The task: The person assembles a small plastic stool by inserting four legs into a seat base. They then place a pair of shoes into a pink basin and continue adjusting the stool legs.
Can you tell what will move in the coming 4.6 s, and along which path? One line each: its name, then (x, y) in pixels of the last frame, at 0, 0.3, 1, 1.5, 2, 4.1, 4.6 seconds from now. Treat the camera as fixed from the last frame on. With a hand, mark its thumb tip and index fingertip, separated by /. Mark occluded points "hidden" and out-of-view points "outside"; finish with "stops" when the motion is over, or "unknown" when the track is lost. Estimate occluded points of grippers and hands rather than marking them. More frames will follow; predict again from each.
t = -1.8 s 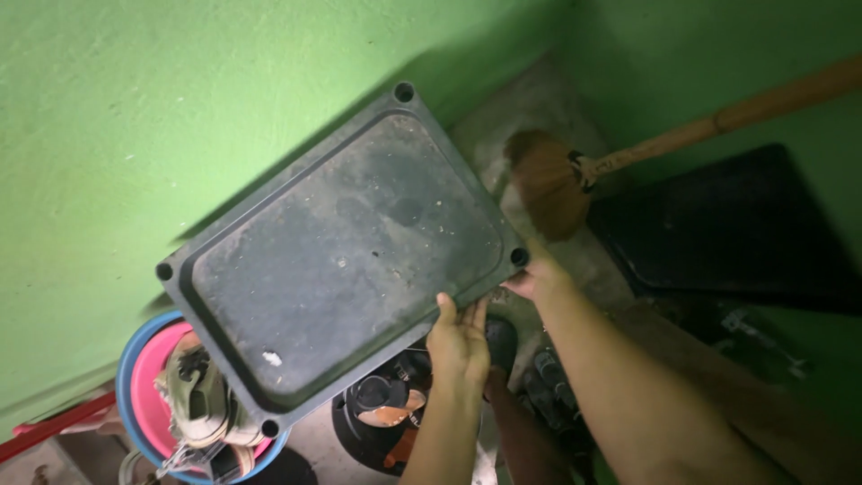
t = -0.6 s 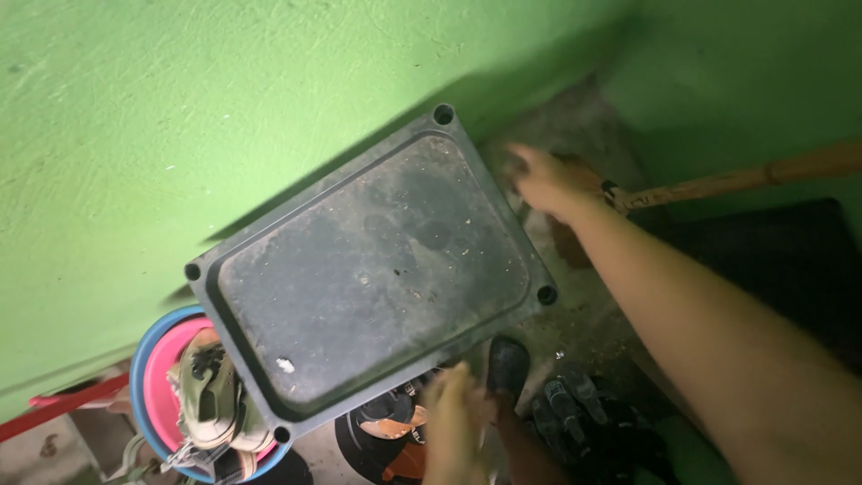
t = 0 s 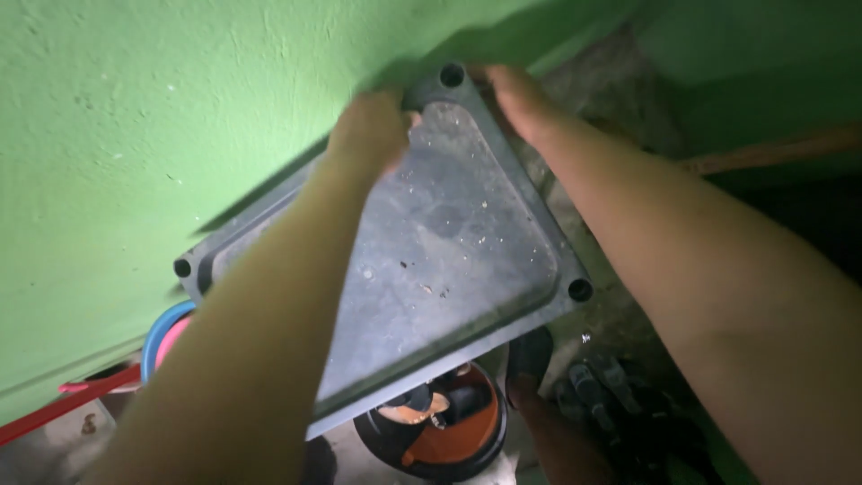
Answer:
dusty gray plastic tray: (391, 256) (399, 262) (410, 252) (414, 238) (423, 250) (772, 290) (782, 290)
left hand: (418, 120)/(399, 106) (426, 122)/(406, 110) (421, 101)/(399, 102) (228, 325)/(234, 321) (227, 333)/(255, 313) unknown
right hand: (472, 76)/(452, 77) (474, 84)/(462, 86) (543, 163)/(515, 183) (552, 158)/(523, 174) (617, 161)/(577, 188) outside outside

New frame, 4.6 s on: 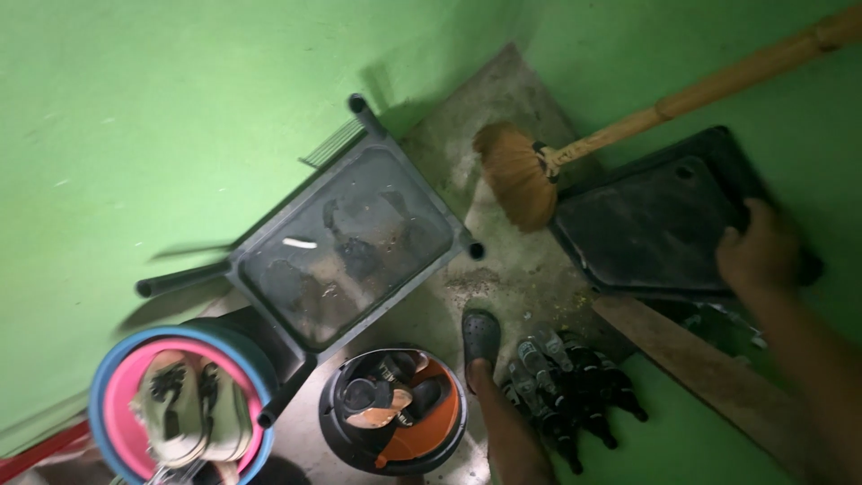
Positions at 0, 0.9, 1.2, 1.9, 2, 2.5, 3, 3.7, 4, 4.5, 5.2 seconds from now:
stained gray plastic tray with white scrap: (350, 245) (350, 245) (350, 245) (350, 245) (350, 245) (350, 245) (350, 245) (395, 232) (396, 224) stops
dark gray plastic leg tube: (287, 391) (287, 391) (287, 391) (278, 387) (284, 395) (299, 395) (303, 400) (320, 392) (312, 384) (360, 414) (384, 297)
dark gray plastic leg tube: (471, 247) (471, 247) (471, 247) (471, 247) (471, 247) (471, 247) (471, 247) (471, 247) (471, 247) (471, 247) (468, 211)
right hand: (727, 233)/(747, 206) (474, 416)/(471, 405) (370, 394)/(371, 401) (340, 360)/(333, 376) (340, 360)/(335, 375) (339, 362)/(340, 387) (344, 370)/(340, 386) (349, 369)/(349, 380) (339, 392)/(338, 397) (392, 410)/(395, 412) (471, 223)/(483, 201)

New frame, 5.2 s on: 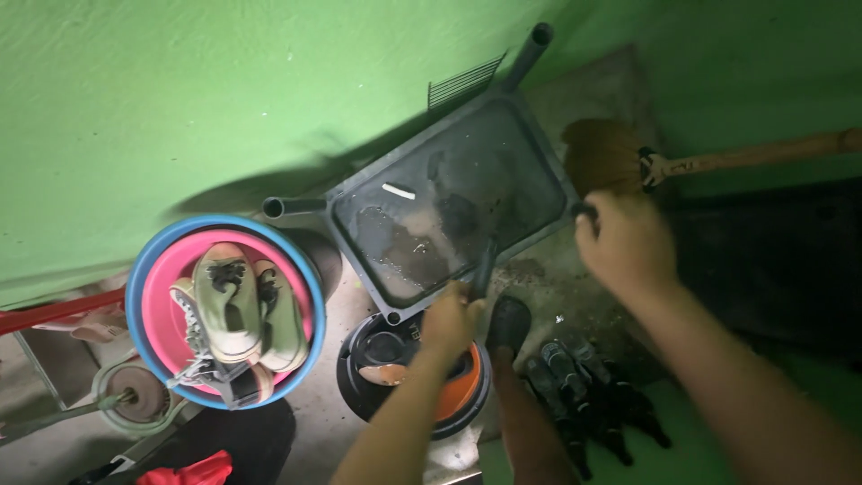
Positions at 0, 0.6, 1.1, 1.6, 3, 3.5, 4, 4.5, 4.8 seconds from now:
dark gray plastic leg tube: (481, 273) (453, 287) (524, 263) (502, 272) (331, 398) (247, 442) (401, 403) (442, 368) (456, 337)
dark gray plastic leg tube: (586, 212) (599, 194) (609, 198) (621, 204) (340, 414) (255, 453) (406, 416) (446, 366) (457, 334)
left hand: (482, 303)/(467, 294) (464, 309)/(449, 296) (520, 279)/(520, 253) (530, 267)/(524, 240) (300, 430)/(278, 390) outside/(181, 439) (367, 462)/(343, 411) (408, 443)/(387, 403) (337, 462)/(329, 435)
right hand: (580, 223)/(591, 204) (600, 209)/(616, 193) (607, 227)/(609, 199) (600, 218)/(606, 191) (296, 422)/(290, 406) (207, 468)/(220, 434) (364, 441)/(379, 412) (433, 400)/(435, 372) (439, 360)/(431, 333)

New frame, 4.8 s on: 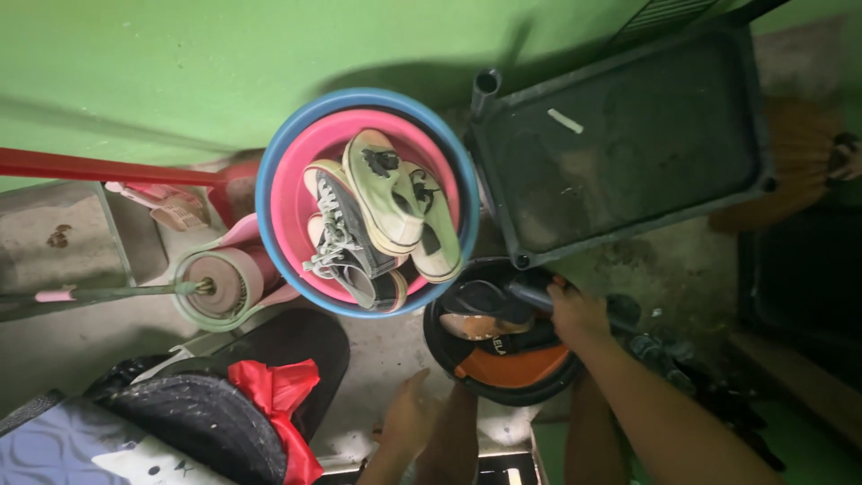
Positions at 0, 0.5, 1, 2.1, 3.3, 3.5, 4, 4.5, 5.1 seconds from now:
dark gray plastic leg tube: (552, 303) (520, 277) (542, 280) stops
dark gray plastic leg tube: (560, 299) (529, 274) (554, 276) stops
dark gray plastic leg tube: (482, 97) (482, 97) (482, 97) (469, 93) (474, 70) (418, 56) (565, 83) (586, 101) (606, 119)
dark gray plastic leg tube: (761, 9) (761, 9) (761, 9) (761, 9) (761, 9) (761, 9) (761, 9) outside (756, 1)
left hand: (438, 400)/(427, 370) (421, 398)/(410, 371) (454, 390)/(447, 363) (505, 88)/(502, 59) (490, 50)/(484, 49) (463, 48)/(458, 49) (673, 28)/(664, 34) (686, 19)/(673, 32) (665, 88)/(666, 61)
right hand: (557, 319)/(553, 289) (549, 311)/(550, 277) (630, 327)/(632, 314) (528, 154)/(535, 118) (495, 125)/(500, 63) (533, 153)/(534, 93) (830, 12)/outside outside outside

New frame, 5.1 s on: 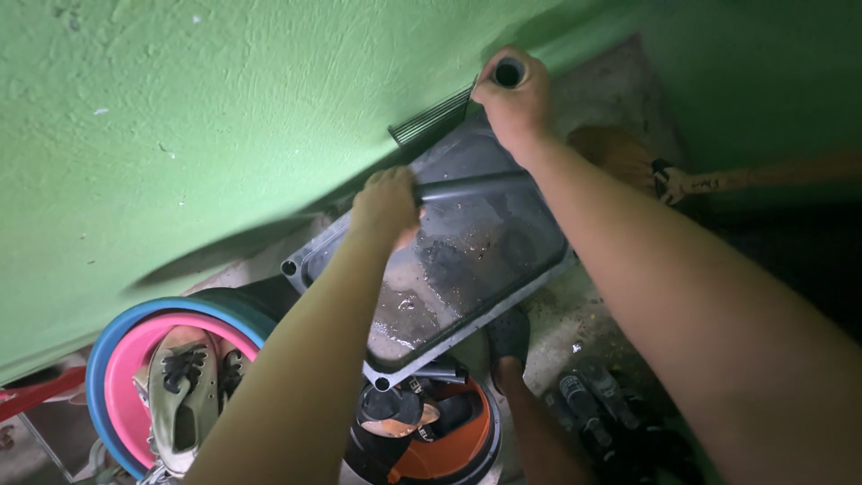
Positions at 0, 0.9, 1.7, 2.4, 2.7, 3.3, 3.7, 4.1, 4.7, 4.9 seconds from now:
stained gray plastic tray with white scrap: (434, 249) (434, 249) (434, 249) (434, 249) (434, 249) (434, 249) (420, 273) stops
dark gray plastic leg tube: (458, 189) (490, 202) (445, 443) (424, 397) (417, 375) (417, 375) (417, 375) (417, 375) hidden hidden
dark gray plastic leg tube: (498, 92) (512, 66) (492, 434) (405, 418) (429, 400) (427, 390) (427, 390) (427, 390) hidden hidden
left hand: (416, 208)/(409, 185) (434, 217)/(445, 174) outside (388, 466)/(420, 476) (374, 470)/(391, 471) (380, 411)/(381, 402) (368, 368)/(381, 372) (366, 370)/(376, 376) (360, 372)/(378, 374) (367, 366)/(387, 371)
right hand: (476, 86)/(482, 83) (483, 61)/(496, 62) (500, 459)/(496, 434) (394, 462)/(411, 425) (427, 442)/(443, 418) (553, 372)/(550, 372) (596, 272)/(605, 259) (588, 271)/(595, 264) (434, 371)/(424, 369) (429, 367)/(416, 364)

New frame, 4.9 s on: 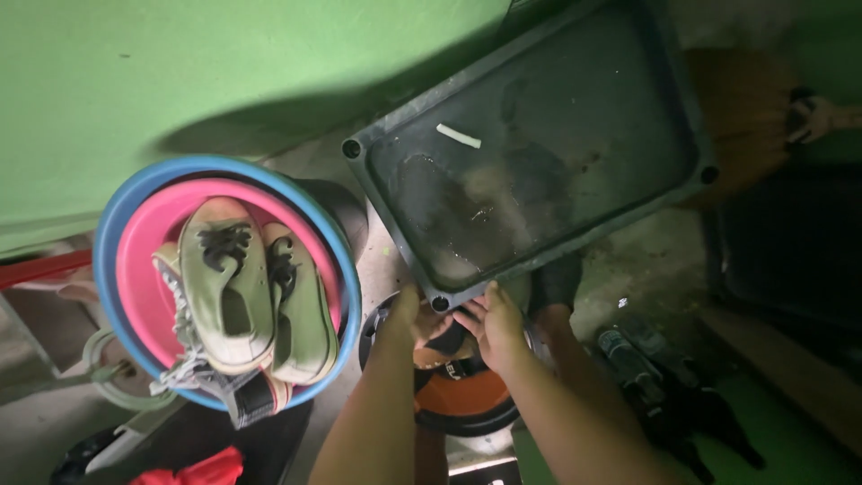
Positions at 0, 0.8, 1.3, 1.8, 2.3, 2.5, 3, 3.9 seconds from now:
stained gray plastic tray with white scrap: (531, 148) (525, 157) (530, 152) (540, 153) (543, 127) (545, 140) (516, 151) (524, 147)
left hand: (415, 279)/(435, 287) (433, 274)/(445, 285) (434, 276)/(447, 282) (438, 269)/(451, 284) (392, 298)/(408, 309) (404, 310)/(408, 301) (351, 186)/(347, 184) (321, 139)/(354, 141)
right hand: (494, 284)/(475, 282) (487, 293)/(470, 292) (489, 291)/(468, 283) (491, 293)/(473, 283) (502, 276)/(488, 278) (499, 282)/(484, 282) (462, 281)/(470, 321) (326, 154)/(335, 127)

